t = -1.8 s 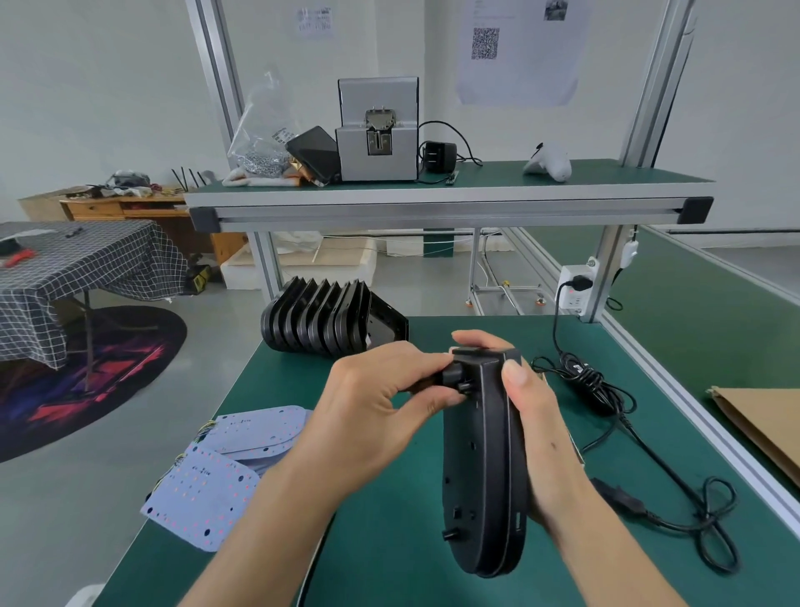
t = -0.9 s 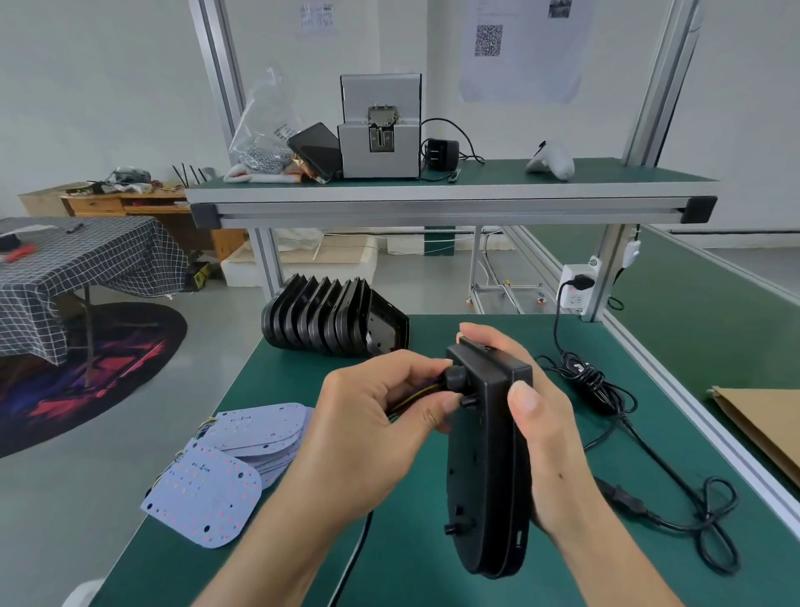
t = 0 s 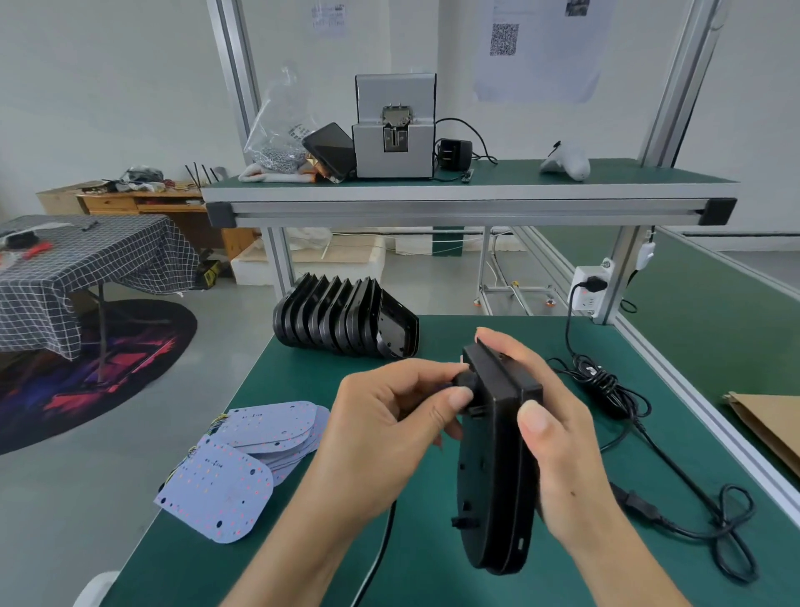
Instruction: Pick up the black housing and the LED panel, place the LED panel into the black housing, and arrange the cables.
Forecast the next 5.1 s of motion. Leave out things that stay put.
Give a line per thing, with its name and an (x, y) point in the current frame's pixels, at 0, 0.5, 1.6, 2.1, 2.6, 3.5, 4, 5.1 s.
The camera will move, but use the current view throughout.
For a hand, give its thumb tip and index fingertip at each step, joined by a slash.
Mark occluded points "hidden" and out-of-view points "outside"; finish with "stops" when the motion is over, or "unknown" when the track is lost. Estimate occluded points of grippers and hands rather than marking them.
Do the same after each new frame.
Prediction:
black lamp housing with cable: (498, 457) (501, 462) (521, 454) (503, 455) hidden (502, 431) (451, 459) (466, 468)
white LED panel: hidden hidden hidden hidden hidden (485, 435) (449, 457) (461, 469)
left hand: (459, 393)/(473, 367) (477, 398)/(488, 382) (470, 380)/(470, 422) (455, 403)/(459, 433) (452, 412)/(428, 462) (462, 443)/(453, 410) (416, 440)/(416, 460) (435, 470)/(401, 481)
right hand: (507, 392)/(479, 338) (521, 403)/(490, 343) (540, 402)/(493, 354) (517, 416)/(482, 367) (493, 444)/(458, 375) (441, 340)/(468, 328) (475, 446)/(477, 394) (468, 455)/(492, 470)

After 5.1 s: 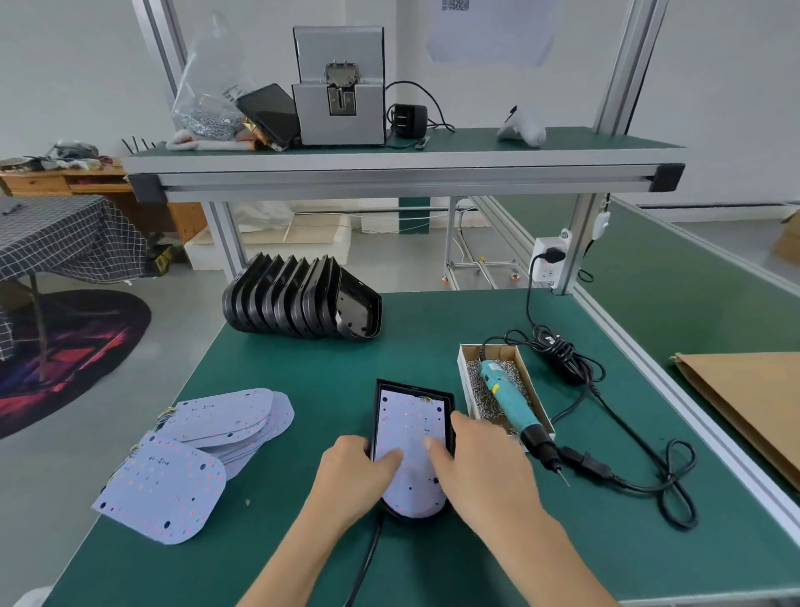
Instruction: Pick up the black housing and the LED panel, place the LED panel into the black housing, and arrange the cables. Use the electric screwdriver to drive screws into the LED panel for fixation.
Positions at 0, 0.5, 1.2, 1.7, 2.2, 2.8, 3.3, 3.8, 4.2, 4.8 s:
black lamp housing with cable: (414, 451) (434, 423) stops
white LED panel: (412, 451) (394, 398) stops
teal electric screwdriver: (515, 407) (510, 402) (580, 355) (627, 338) (626, 329) (606, 323) (608, 321) (612, 328) (614, 336) (577, 355)
small silver screw: hidden hidden hidden hidden hidden (438, 402) (440, 402) (442, 404) (439, 401) (409, 392)
left hand: (397, 450)/(361, 463) (420, 381)/(412, 387) (492, 408)/(497, 408) (504, 377)/(502, 378) (476, 381)/(472, 385) (440, 392)/(444, 411) (446, 396)/(445, 408) (437, 404)/(454, 421) (434, 406)/(459, 411) (404, 394)/(429, 405)
right hand: (428, 432)/(453, 445) (505, 410)/(514, 401) (557, 348)/(548, 340) (586, 340)/(596, 317) (591, 326)/(599, 300) (573, 320)/(574, 285) (572, 317)/(577, 287) (576, 323)/(583, 295) (574, 328)/(580, 299) (567, 313)/(545, 294)

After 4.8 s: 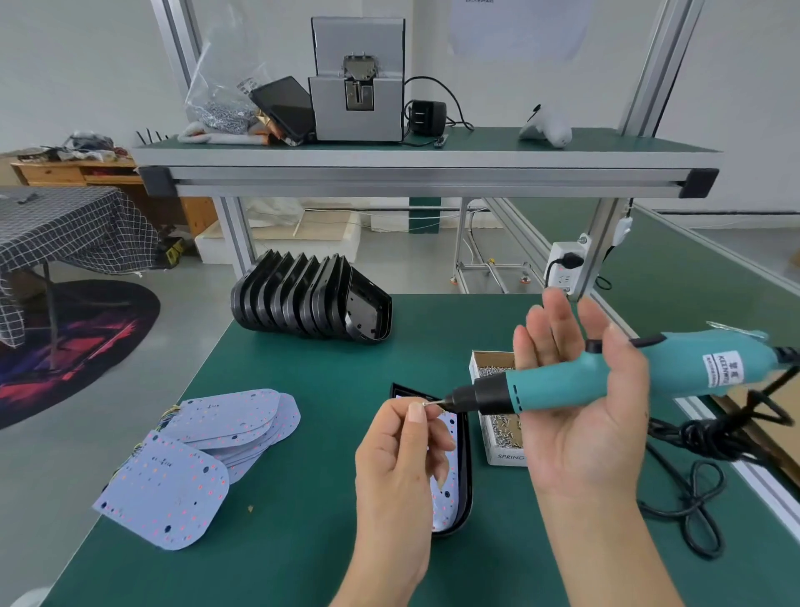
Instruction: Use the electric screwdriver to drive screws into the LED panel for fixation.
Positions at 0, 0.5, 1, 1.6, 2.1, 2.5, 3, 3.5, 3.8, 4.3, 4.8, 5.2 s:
black lamp housing with cable: (452, 466) (452, 466) (452, 466) (428, 466) (427, 464) (427, 465) (426, 463) (425, 462) (425, 462) (425, 464) (432, 468) (432, 468)
white LED panel: (448, 476) (448, 476) (448, 476) (425, 464) (425, 463) (425, 462) (423, 461) (422, 460) (422, 461) (424, 467) (431, 474) (431, 474)
teal electric screwdriver: (612, 375) (617, 387) (602, 409) (547, 437) (543, 441) (541, 442) (532, 441) (525, 440) (528, 440) (561, 419) (593, 399) (603, 397)
small silver screw: (424, 404) (437, 405) (447, 448) (425, 500) (425, 502) (425, 502) (424, 503) (422, 503) (423, 503) hidden hidden hidden
left hand: (418, 406)/(444, 419) (441, 415)/(460, 437) (338, 439)/(356, 423) (422, 469)/(388, 472) (419, 469)/(390, 476) (417, 468)/(389, 476) (416, 467)/(388, 475) (416, 468)/(387, 476) (416, 469)/(387, 477) (419, 451)/(382, 477) (374, 421)/(386, 406) (407, 428)/(409, 446)
right hand: (599, 327)/(576, 307) (614, 332)/(604, 349) (573, 367)/(569, 381) (507, 410)/(507, 416) (502, 411)/(510, 423) (497, 411)/(505, 423) (481, 412)/(487, 427) (474, 414)/(480, 430) (476, 414)/(484, 429) (512, 388)/(518, 403) (558, 357)/(554, 378) (569, 352)/(559, 370)

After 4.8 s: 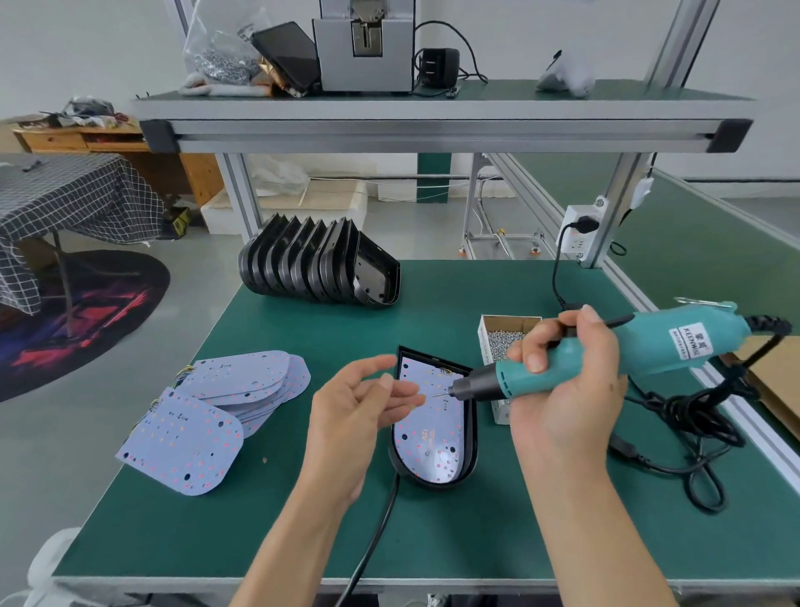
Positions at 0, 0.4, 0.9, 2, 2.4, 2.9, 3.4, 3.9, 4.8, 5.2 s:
teal electric screwdriver: (606, 353) (618, 349) (616, 352) (606, 353) (578, 339) (570, 341) (563, 340) (555, 340) (549, 337) (556, 340)
small silver screw: hidden (422, 390) (426, 395) (440, 386) (461, 383) (459, 388) stops
left hand: (383, 378)/(395, 364) (417, 383)/(418, 401) (422, 386)/(428, 409) (427, 393)/(404, 351) (421, 399)/(401, 402) (416, 400)/(402, 399) stops
right hand: (571, 312)/(566, 333) (584, 305)/(573, 323) (581, 307)/(571, 326) (590, 311)/(582, 328) (547, 311)/(551, 325) (539, 316)/(539, 331) (530, 318)/(528, 333) (523, 316)/(523, 327) stops

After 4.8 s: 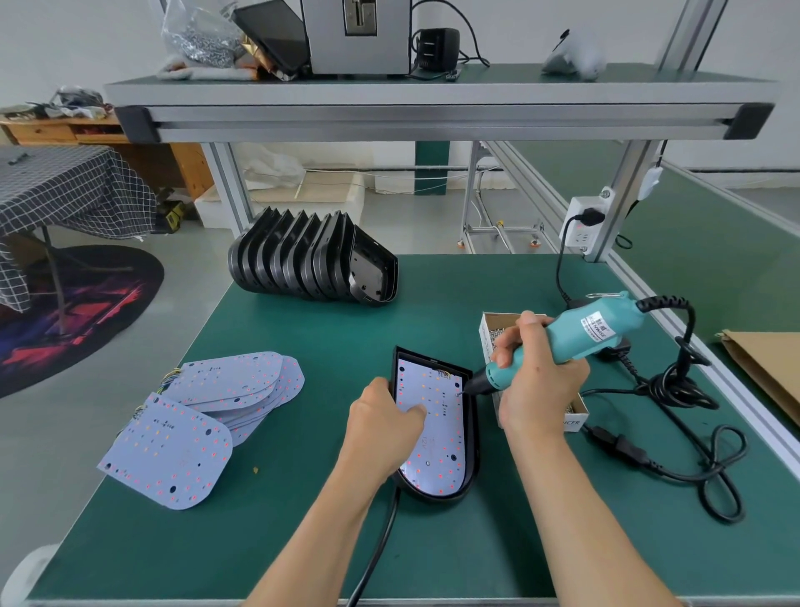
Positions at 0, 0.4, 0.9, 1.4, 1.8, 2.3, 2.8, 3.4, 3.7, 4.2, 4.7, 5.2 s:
black lamp housing with cable: (435, 426) (434, 426) (433, 427) (400, 422) (392, 410) (378, 415) (379, 417) (395, 435) (395, 437) (390, 436) (392, 438) (395, 443)
white LED panel: (432, 428) (431, 429) (430, 429) (400, 424) (392, 413) (377, 417) (377, 418) (395, 437) (394, 439) (389, 439) (392, 442) (395, 446)
teal electric screwdriver: (560, 342) (567, 344) (583, 335) (561, 371) (478, 427) (481, 462) (485, 517) stops
left hand: (415, 403)/(398, 405) (413, 405)/(399, 407) (416, 406)/(398, 409) (381, 396)/(382, 399) (367, 381)/(373, 376) (355, 373)/(356, 376) (359, 381)/(359, 379) (359, 368)/(352, 415) (365, 374)/(351, 424) (352, 369)/(340, 420) (349, 369)/(333, 421) (358, 373)/(330, 426)
right hand: (524, 315)/(527, 327) (528, 319)/(531, 331) (542, 307)/(549, 321) (523, 340)/(526, 355) (450, 404)/(471, 416) (456, 428)/(457, 404) (460, 351)/(442, 364) (404, 366)/(410, 357) (407, 367)/(409, 361) (407, 381)/(443, 326) (413, 389)/(416, 359) (411, 389)/(422, 364)

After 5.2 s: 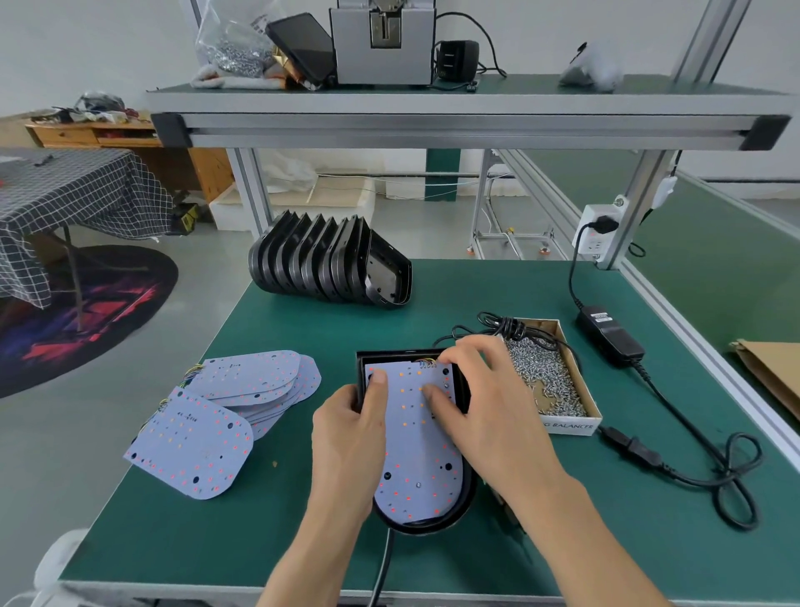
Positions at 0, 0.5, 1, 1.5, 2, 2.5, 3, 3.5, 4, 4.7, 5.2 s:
black lamp housing with cable: (415, 438) (413, 441) (414, 444) (417, 442) (419, 434) (403, 418) (398, 420) (393, 424) (399, 426) (391, 418) (400, 414)
white LED panel: (415, 441) (413, 443) (414, 445) (417, 445) (417, 435) (402, 420) (398, 424) (393, 427) (399, 428) (391, 422) (400, 416)
teal electric screwdriver: (508, 513) (508, 513) (508, 513) (508, 513) (508, 513) (479, 437) (478, 430) (497, 406) (504, 410) (566, 371) (571, 352)
left hand: (378, 371)/(351, 421) (383, 375)/(346, 429) (387, 378)/(352, 428) (392, 377)/(365, 424) (373, 373)/(358, 423) (367, 378)/(370, 405) (368, 388)/(375, 394) (363, 389)/(372, 391) (369, 387)/(377, 392) (358, 386)/(368, 386) (374, 396)/(382, 386)
right hand: (429, 387)/(440, 364) (430, 386)/(444, 367) (433, 387)/(443, 368) (432, 387)/(443, 366) (439, 383)/(461, 336) (473, 450)/(504, 454) (463, 435)/(474, 445) (512, 360)/(464, 389) (515, 349)/(470, 381) (571, 326)/(528, 327) (537, 317)/(519, 304)

